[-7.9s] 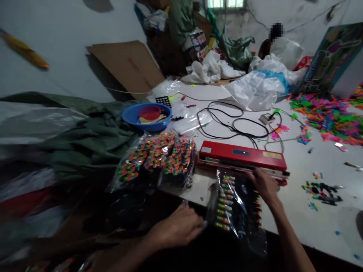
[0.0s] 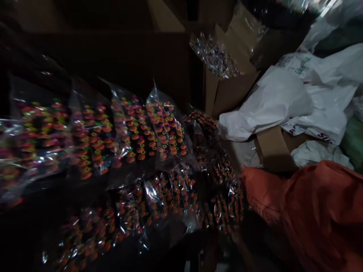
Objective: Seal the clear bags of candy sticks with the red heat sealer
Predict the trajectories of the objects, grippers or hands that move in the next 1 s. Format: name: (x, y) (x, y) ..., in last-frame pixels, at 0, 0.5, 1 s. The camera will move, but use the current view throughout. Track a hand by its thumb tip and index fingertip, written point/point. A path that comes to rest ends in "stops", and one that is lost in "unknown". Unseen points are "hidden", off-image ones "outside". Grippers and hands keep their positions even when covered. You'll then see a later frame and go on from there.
left hand: (226, 230)/(228, 237) outside unknown

